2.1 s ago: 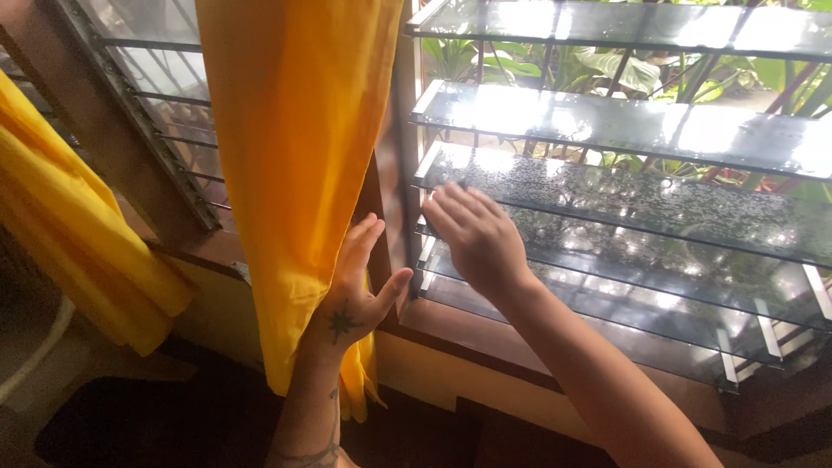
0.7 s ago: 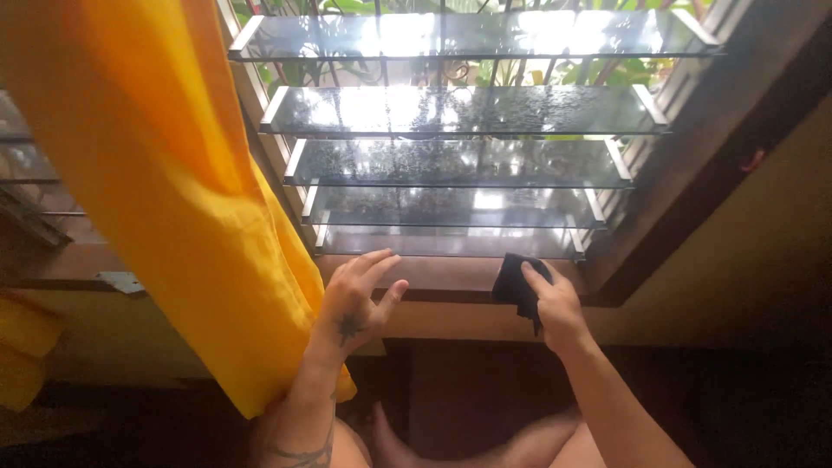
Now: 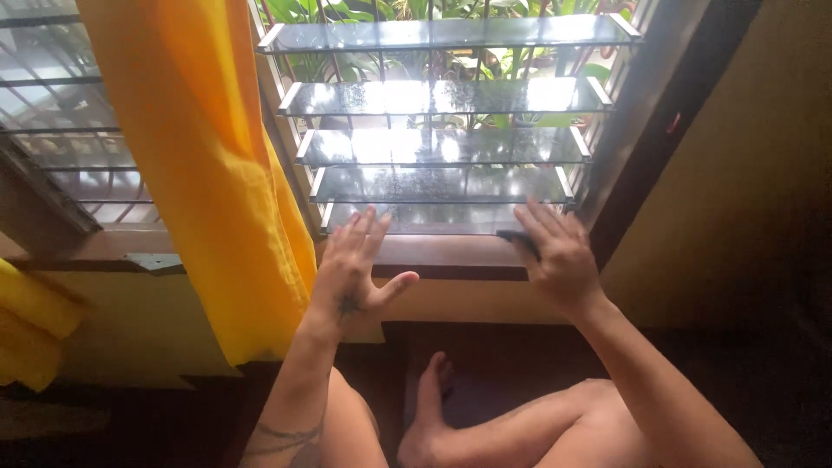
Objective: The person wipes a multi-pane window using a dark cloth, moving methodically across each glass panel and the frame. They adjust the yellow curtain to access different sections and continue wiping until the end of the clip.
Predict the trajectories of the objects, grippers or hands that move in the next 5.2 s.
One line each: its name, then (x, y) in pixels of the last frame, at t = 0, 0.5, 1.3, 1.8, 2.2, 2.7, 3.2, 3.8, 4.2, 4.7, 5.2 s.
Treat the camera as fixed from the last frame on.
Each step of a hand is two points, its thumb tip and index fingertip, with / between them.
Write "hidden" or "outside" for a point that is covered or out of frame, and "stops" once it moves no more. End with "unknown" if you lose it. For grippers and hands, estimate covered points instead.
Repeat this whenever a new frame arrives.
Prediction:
dark cloth: (517, 239) (489, 259) (447, 263) (428, 240) (422, 218) (407, 226) (418, 216) (439, 227) (450, 231) (461, 233) (468, 231)
left hand: (417, 282)/(391, 218) (427, 287)/(398, 209) (380, 263)/(349, 199) (370, 241)/(348, 191) (353, 204)/(341, 179) (353, 223)/(349, 190) (378, 262)/(356, 196) (370, 244)/(346, 190) (376, 246)/(350, 189) (383, 246)/(358, 190) (395, 233)/(369, 181)
right hand: (511, 241)/(512, 209) (492, 255)/(488, 218) (450, 260)/(448, 224) (434, 238)/(434, 201) (431, 215)/(438, 212) (414, 233)/(411, 200) (427, 229)/(423, 190) (447, 240)/(448, 199) (458, 242)/(462, 201) (468, 243)/(474, 202) (477, 237)/(484, 202)

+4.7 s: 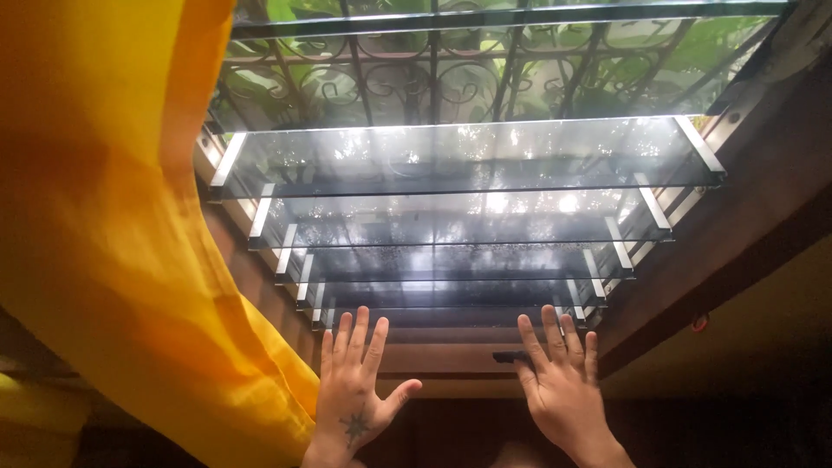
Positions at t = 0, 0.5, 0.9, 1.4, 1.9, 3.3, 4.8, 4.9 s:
dark cloth: (511, 358) (515, 346) (551, 344) (669, 259) (656, 222) (533, 197) hidden hidden
left hand: (421, 383)/(385, 322) (435, 368)/(397, 307) (434, 352)/(405, 308) (422, 319)/(391, 274) (417, 285)/(381, 230) (414, 283)/(383, 231) (407, 280)/(377, 232) (407, 280)/(377, 233)
right hand: (518, 367)/(524, 319) (526, 354)/(529, 307) (574, 326)/(549, 326) (703, 277)/(723, 236) (677, 242)/(702, 201) (507, 215)/(526, 203) (490, 217)/(484, 208) (452, 224)/(462, 225)

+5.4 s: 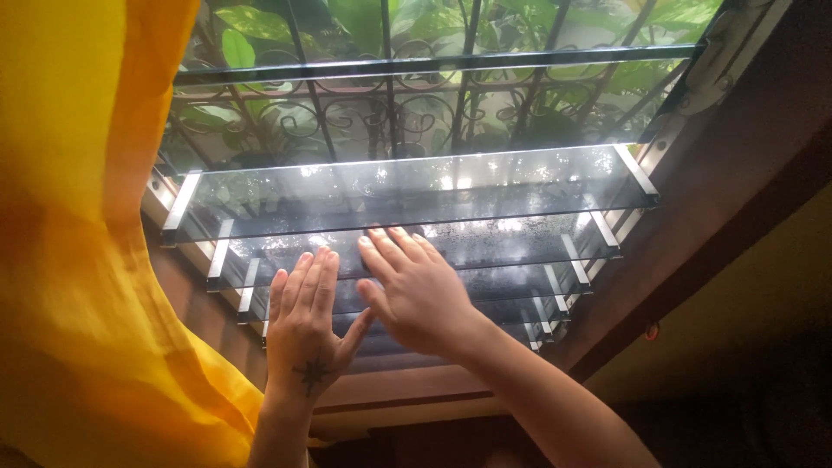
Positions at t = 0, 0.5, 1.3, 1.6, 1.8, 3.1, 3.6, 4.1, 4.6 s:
dark cloth: (374, 242) (413, 235) (467, 226) (406, 231) (371, 234) hidden hidden (310, 251) (401, 238)
yellow curtain: (81, 247) (81, 247) (42, 239) (39, 256) (59, 254) outside outside (55, 246) (69, 179)
left hand: (371, 308)/(333, 258) (376, 312)/(339, 262) (325, 313)/(276, 269) (300, 321)/(248, 278) (292, 325)/(235, 280) (245, 370)/(197, 306) (254, 366)/(215, 302) (314, 321)/(257, 269) (351, 301)/(305, 250)
right hand: (361, 284)/(362, 242) (486, 266)/(480, 230) (458, 249)/(468, 218) (393, 256)/(407, 233) (354, 260)/(366, 224) (234, 285)/(234, 245) (270, 289)/(239, 266) (305, 287)/(304, 249) (390, 259)/(396, 232)

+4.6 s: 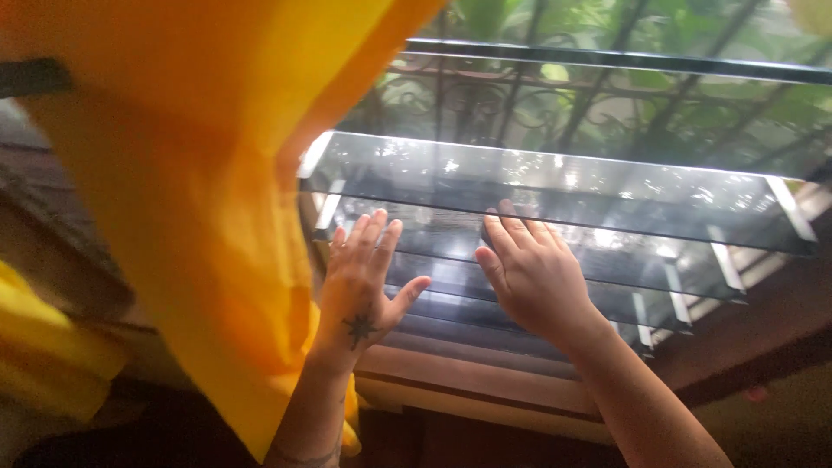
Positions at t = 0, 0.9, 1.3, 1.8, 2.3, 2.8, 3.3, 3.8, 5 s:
dark cloth: (491, 230) (653, 254) (662, 276) (738, 306) outside (695, 219) (665, 187) (592, 199) (508, 174)
yellow curtain: (208, 182) (208, 182) (208, 182) (208, 182) (208, 182) (208, 182) (208, 182) (208, 182) (238, 106)
left hand: (430, 280)/(399, 222) (471, 280)/(446, 225) (471, 283)/(447, 228) (479, 291)/(461, 235) (506, 289)/(490, 231) (512, 263)/(493, 197) (511, 262)/(492, 199) (507, 263)/(491, 198) (401, 246)/(359, 183)
right hand: (478, 248)/(486, 223) (622, 274)/(646, 248) (653, 307)/(656, 266) (764, 303)/(761, 285) outside (683, 237)/(683, 204) (634, 193)/(653, 174) (579, 225)/(573, 178) (488, 199)/(505, 161)

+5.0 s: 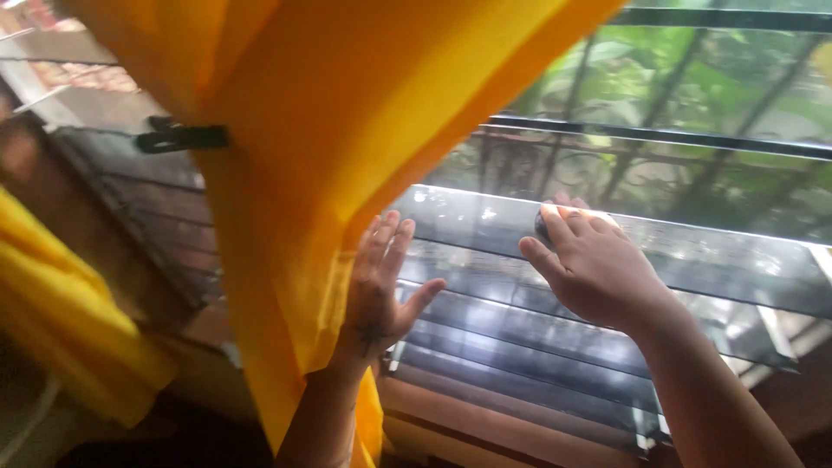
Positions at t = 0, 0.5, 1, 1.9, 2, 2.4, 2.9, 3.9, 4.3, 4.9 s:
dark cloth: (545, 225) (457, 218) (441, 226) (412, 239) (408, 240) (423, 313) (568, 381) (600, 454) (603, 464) outside
yellow curtain: (318, 156) (311, 173) (312, 182) (309, 209) (300, 212) (293, 220) (401, 408) stops
left hand: (443, 282)/(410, 224) (398, 281)/(345, 222) (374, 299)/(317, 240) (376, 316)/(318, 256) (381, 312)/(329, 260) (406, 316)/(378, 258) (473, 361)/(456, 309) (514, 454)/(507, 393) (511, 458)/(502, 400) (503, 459)/(493, 405)
right hand: (525, 246)/(542, 213) (428, 229)/(454, 206) (376, 231)/(391, 212) (385, 272)/(376, 268) (381, 278)/(362, 268) (434, 313)/(410, 294) (574, 386)/(563, 359) (609, 464)/(609, 424) outside/(612, 438) outside/(634, 445)

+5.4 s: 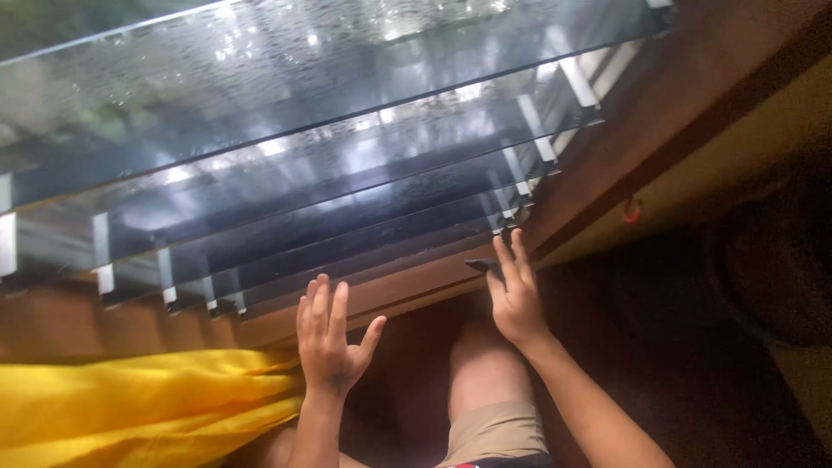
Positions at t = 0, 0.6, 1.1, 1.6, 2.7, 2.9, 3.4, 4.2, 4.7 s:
dark cloth: (482, 266) (499, 264) (493, 265) (485, 256) (500, 267) (510, 270) (541, 277) (592, 244) (595, 230)
louvered glass window panes: (338, 182) (338, 182) (338, 182) (357, 169) (369, 181) (372, 179) (409, 183) (483, 163) (492, 159)
left hand: (382, 318)/(346, 287) (409, 302)/(385, 272) (407, 275)/(404, 259) (402, 264)/(402, 253) (404, 253)/(404, 248) (399, 253)/(398, 249) (420, 244)/(421, 234) (433, 231)/(444, 226) (436, 224)/(450, 218)
right hand: (493, 274)/(497, 239) (506, 271)/(511, 241) (503, 262)/(507, 242) (492, 251)/(505, 229) (525, 251)/(525, 248) (530, 254)/(529, 251) (559, 263)/(559, 262) (598, 236)/(607, 237) (594, 222)/(607, 220)

